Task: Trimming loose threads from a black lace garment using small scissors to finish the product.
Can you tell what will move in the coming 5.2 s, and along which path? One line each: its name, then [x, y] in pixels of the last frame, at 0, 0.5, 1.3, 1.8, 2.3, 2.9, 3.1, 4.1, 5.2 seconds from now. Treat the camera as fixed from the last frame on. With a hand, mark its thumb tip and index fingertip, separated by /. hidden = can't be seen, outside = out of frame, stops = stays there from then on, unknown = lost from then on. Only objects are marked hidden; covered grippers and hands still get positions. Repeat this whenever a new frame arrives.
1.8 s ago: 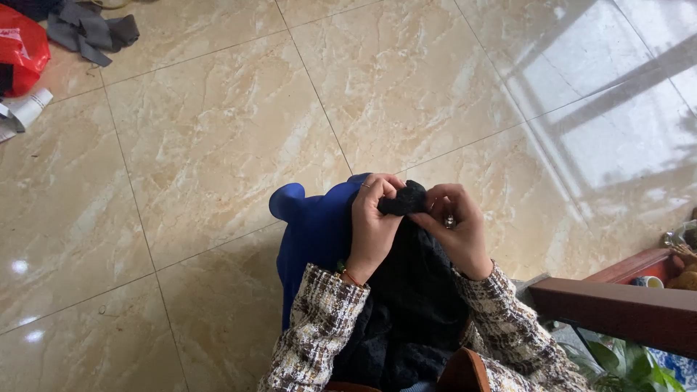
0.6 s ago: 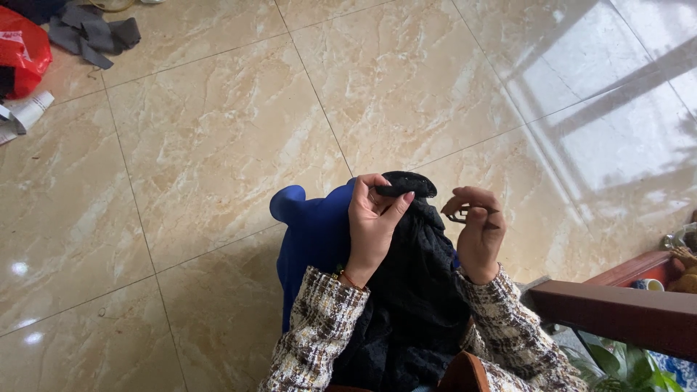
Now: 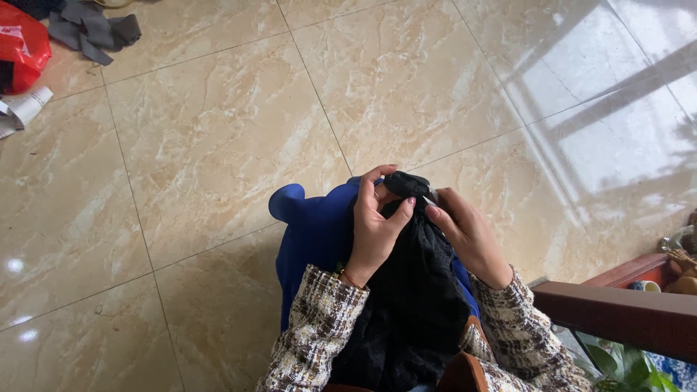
small metal thread scissors: [433, 207] [432, 204] [462, 204] [462, 210] [458, 204] [455, 201] [454, 201] [451, 203] [437, 228]
left hand: [414, 200]/[395, 166] [415, 199]/[398, 167] [415, 193]/[396, 167] [430, 206]/[410, 167] [424, 200]/[425, 194] [410, 195]/[416, 203] [429, 203]/[419, 192] [421, 198]/[414, 197] [416, 199]/[414, 196]
right hand: [428, 210]/[428, 202] [426, 208]/[425, 209] [467, 192]/[445, 184] [449, 192]/[437, 195] [442, 190]/[437, 199] [442, 183]/[437, 197] [435, 185]/[431, 190] [451, 193]/[449, 172] [432, 211]/[418, 188]

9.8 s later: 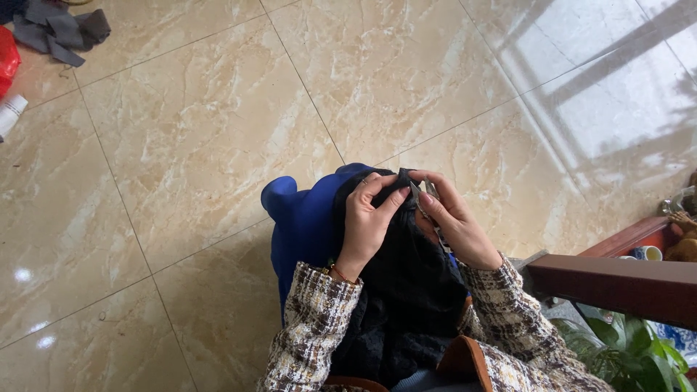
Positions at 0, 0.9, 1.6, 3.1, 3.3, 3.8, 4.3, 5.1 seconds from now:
small metal thread scissors: [430, 209] [441, 204] [439, 188] [423, 212] [425, 213] [425, 214] [428, 213] [449, 191]
left hand: [408, 186]/[407, 180] [419, 191]/[416, 185] [412, 183]/[416, 189] [397, 183]/[371, 160] [399, 184]/[369, 157] [402, 185]/[375, 161] [404, 185]/[377, 174] [414, 189]/[412, 192]
right hand: [427, 194]/[412, 174] [434, 189]/[412, 182] [430, 178]/[413, 166] [421, 199]/[408, 167] [419, 198]/[406, 170] [419, 197]/[409, 175] [424, 195]/[410, 178] [434, 177]/[430, 198]

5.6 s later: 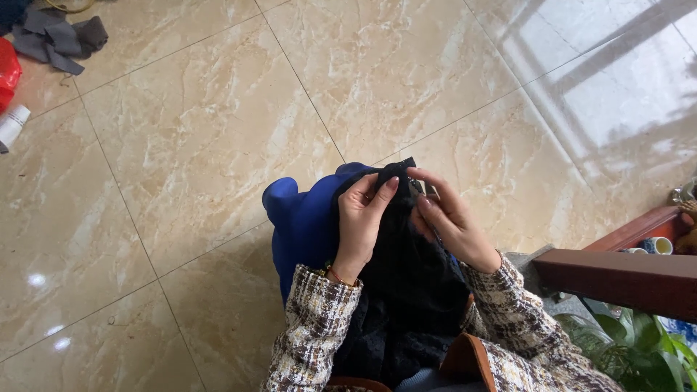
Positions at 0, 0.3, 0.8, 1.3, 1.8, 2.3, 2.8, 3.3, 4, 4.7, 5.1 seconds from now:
small metal thread scissors: [428, 207] [425, 211] [428, 212] [431, 214] [435, 208] [439, 186] [437, 191] [446, 199] [428, 217] [442, 199] [440, 192]
left hand: [397, 177]/[401, 178] [397, 181]/[400, 180] [400, 182]/[400, 178] [396, 178]/[400, 179] [389, 182]/[397, 188] [404, 186]/[407, 190] [396, 179]/[405, 177] [395, 181]/[401, 179] [408, 183]/[406, 179] [397, 178]/[400, 177] [414, 189]/[410, 183]
right hand: [426, 200]/[412, 167] [423, 194]/[405, 166] [422, 196]/[405, 168] [428, 194]/[413, 164] [431, 190]/[417, 162] [426, 172]/[420, 179] [430, 169]/[419, 175] [448, 178]/[438, 157] [424, 200]/[409, 173] [432, 191]/[419, 180] [427, 183]/[417, 172]

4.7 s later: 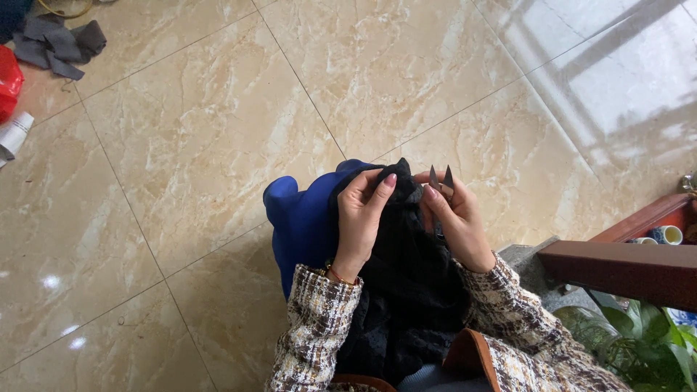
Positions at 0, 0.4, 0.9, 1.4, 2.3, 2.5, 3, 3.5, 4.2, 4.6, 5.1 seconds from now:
small metal thread scissors: [440, 196] [438, 188] [451, 180] [438, 185] [418, 202] [419, 199] [430, 179] [427, 180] [441, 196] [447, 183] [456, 174]
left hand: [393, 176]/[397, 175] [411, 187]/[406, 181] [392, 178]/[390, 204] [392, 180]/[396, 185] [380, 172]/[390, 168] [376, 171]/[387, 170] [392, 174]/[396, 174] [394, 175]/[398, 178] [401, 183]/[400, 185] [406, 179]/[404, 187] [391, 175]/[396, 180]
right hand: [429, 188]/[416, 177] [424, 180]/[414, 169] [433, 172]/[420, 166] [415, 181]/[413, 182] [412, 184]/[404, 152] [416, 181]/[410, 147] [418, 170]/[410, 168] [413, 170]/[406, 172] [410, 181]/[411, 175] [418, 175]/[414, 181] [447, 162]/[438, 170]

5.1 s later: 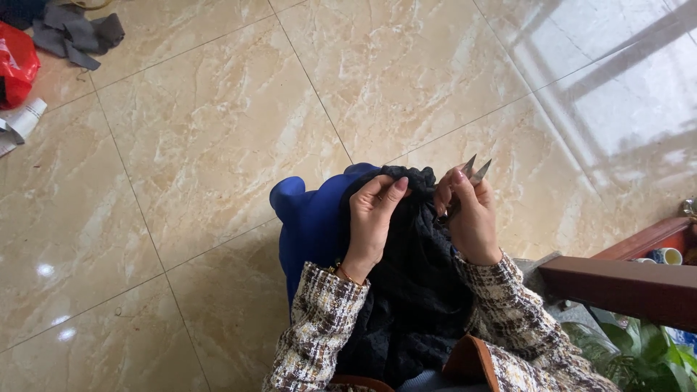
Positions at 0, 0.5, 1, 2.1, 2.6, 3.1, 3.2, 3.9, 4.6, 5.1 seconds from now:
small metal thread scissors: [466, 184] [455, 191] [450, 192] [455, 192] [450, 204] [463, 202] [463, 203] [456, 207] [474, 189] [455, 190]
left hand: [403, 180]/[407, 186] [419, 186]/[411, 178] [395, 179]/[406, 194] [421, 189]/[413, 193] [404, 190]/[401, 184] [402, 187]/[392, 169] [411, 193]/[394, 174] [409, 188]/[398, 169] stops
right hand: [458, 171]/[448, 179] [427, 184]/[429, 182] [438, 180]/[437, 189] [427, 184]/[429, 183] [423, 191]/[422, 190] [442, 185]/[446, 183] [443, 187]/[446, 185] [426, 186]/[427, 181] [453, 181]/[444, 186] [433, 181]/[426, 170]

